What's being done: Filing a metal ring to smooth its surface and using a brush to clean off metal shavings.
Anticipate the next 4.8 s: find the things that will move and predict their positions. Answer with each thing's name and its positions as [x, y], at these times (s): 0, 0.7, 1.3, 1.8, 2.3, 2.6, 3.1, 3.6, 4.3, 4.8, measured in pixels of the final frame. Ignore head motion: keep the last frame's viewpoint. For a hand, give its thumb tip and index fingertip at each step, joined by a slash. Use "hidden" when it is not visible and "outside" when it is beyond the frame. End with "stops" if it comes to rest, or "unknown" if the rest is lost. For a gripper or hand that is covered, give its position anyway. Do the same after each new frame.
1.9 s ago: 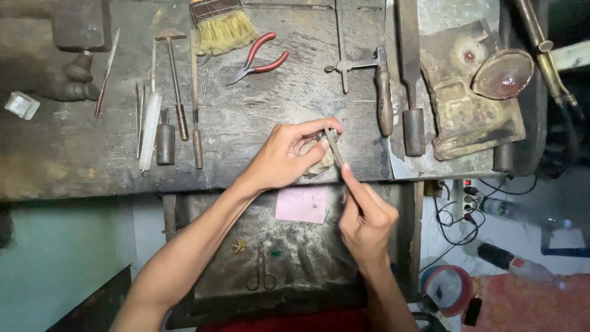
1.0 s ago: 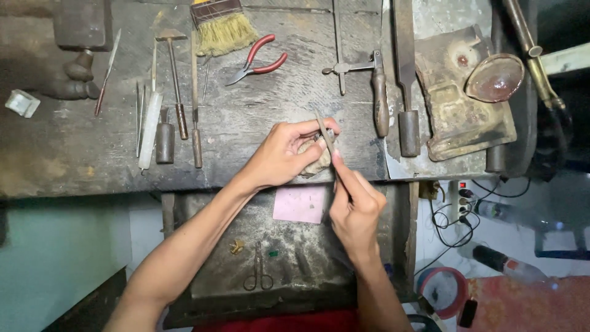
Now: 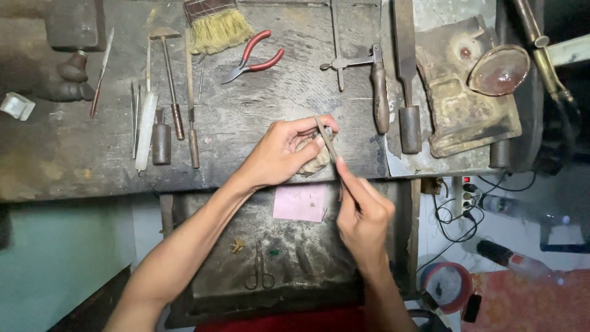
flat metal hand file: [334, 153] [331, 146] [335, 159] [340, 164] [330, 145] [342, 167] [337, 161] [332, 149] [340, 164] [343, 170]
right hand: [347, 183]/[336, 165] [342, 173]/[331, 157] [348, 187]/[338, 170] [352, 190]/[342, 173] [341, 170]/[331, 155] [354, 193]/[346, 178] [348, 185]/[339, 169] [344, 174]/[334, 159] [353, 194]/[343, 175] [357, 199]/[346, 180]

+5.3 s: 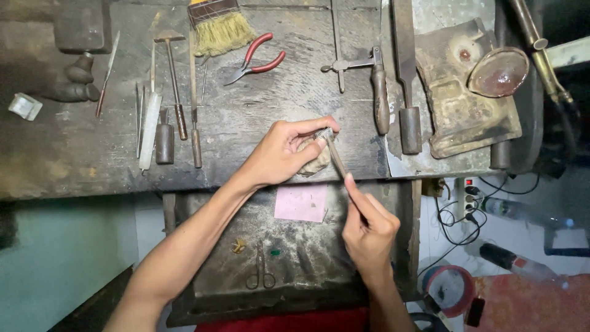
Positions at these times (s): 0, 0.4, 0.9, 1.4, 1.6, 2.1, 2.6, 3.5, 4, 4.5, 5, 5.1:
flat metal hand file: [342, 171] [350, 151] [333, 183] [306, 183] [300, 181] [295, 179] [297, 180] [297, 175] [291, 149] [295, 171] [299, 186] [295, 161]
small silver ring: [325, 134] [326, 135] [310, 158] [293, 153] [292, 151] stops
left hand: [321, 144]/[336, 120] [325, 147]/[338, 121] [308, 160]/[309, 155] [291, 160]/[288, 151] [291, 156]/[287, 150] [285, 156]/[284, 152] [284, 155]/[286, 151] [284, 151]/[286, 158] [281, 153]/[284, 154] [284, 154]/[285, 154] [284, 153]/[286, 159] [285, 152]/[287, 160]
right hand: [355, 199]/[346, 181] [355, 171]/[354, 148] [338, 212]/[335, 200] [312, 210]/[312, 189] [309, 212]/[307, 191] [299, 209]/[298, 195] [302, 208]/[300, 194] [303, 204]/[295, 188] [299, 177]/[293, 159] [300, 197]/[297, 182] [305, 212]/[297, 195] [302, 187]/[292, 171]

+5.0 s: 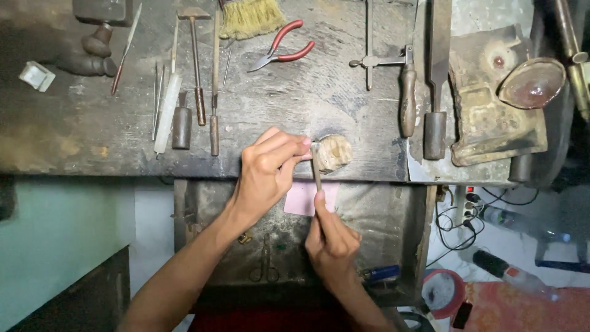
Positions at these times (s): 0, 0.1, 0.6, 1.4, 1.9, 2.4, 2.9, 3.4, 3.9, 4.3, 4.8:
flat metal hand file: [318, 184] [316, 158] [314, 150] [315, 150] [315, 185] [317, 177] [314, 149] [316, 156] [317, 184] [321, 158] [317, 161]
right hand: [321, 211]/[316, 193] [321, 185]/[313, 168] [319, 178]/[311, 163] [318, 184]/[319, 164] [317, 216]/[314, 197] [319, 207]/[315, 192] [322, 179]/[317, 162] [320, 185]/[318, 167] [319, 210]/[313, 194] [326, 186]/[328, 164] [320, 190]/[315, 174]

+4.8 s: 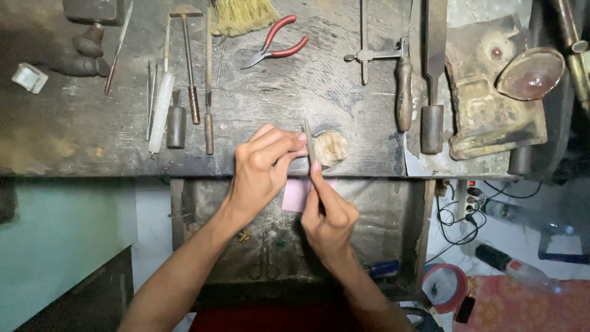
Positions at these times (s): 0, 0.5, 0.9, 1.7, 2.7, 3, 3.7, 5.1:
flat metal hand file: [313, 158] [311, 145] [309, 142] [311, 144] [313, 180] [312, 158] [310, 144] [314, 171]
right hand: [316, 186]/[311, 170] [317, 172]/[312, 158] [314, 172]/[308, 160] [316, 171]/[309, 155] [316, 205]/[317, 190] [317, 186]/[310, 172] [316, 172]/[310, 160] [317, 196]/[313, 180]

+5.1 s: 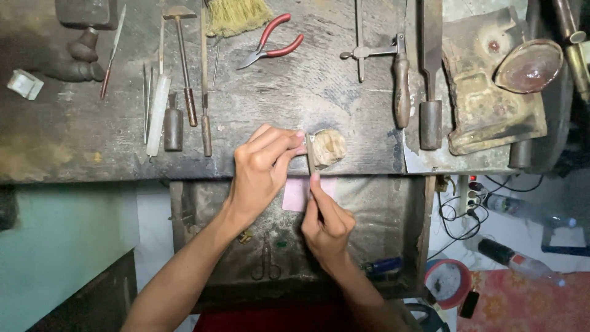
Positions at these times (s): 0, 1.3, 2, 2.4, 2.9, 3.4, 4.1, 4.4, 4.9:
flat metal hand file: [312, 170] [310, 154] [310, 170] [314, 170] [311, 174] [309, 155] [308, 163] [308, 146] [325, 157]
right hand: [316, 195]/[312, 179] [314, 181]/[310, 165] [314, 196]/[308, 180] [314, 198]/[316, 184] [313, 200]/[307, 187] [311, 184]/[306, 168] [311, 192]/[304, 173] [315, 173]/[305, 154] [328, 188]/[326, 166]

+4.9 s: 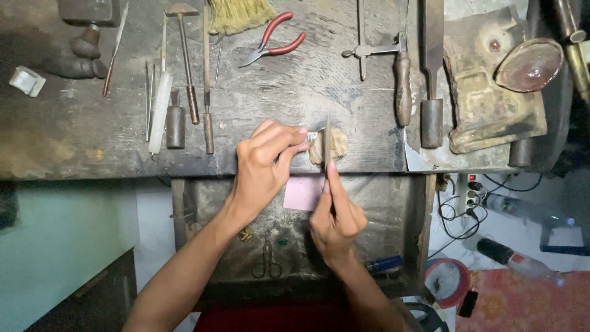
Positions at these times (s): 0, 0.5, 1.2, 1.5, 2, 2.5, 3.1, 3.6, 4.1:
flat metal hand file: [328, 155] [312, 158] [309, 137] [312, 155] [309, 137] [312, 164] [311, 147] [311, 144] [313, 174]
right hand: [331, 186]/[329, 164] [317, 189]/[312, 171] [316, 168]/[310, 151] [316, 185]/[311, 167] [318, 168]/[313, 149] [317, 197]/[314, 177] [318, 178]/[313, 158] [316, 173]/[315, 154] [317, 201]/[316, 185]

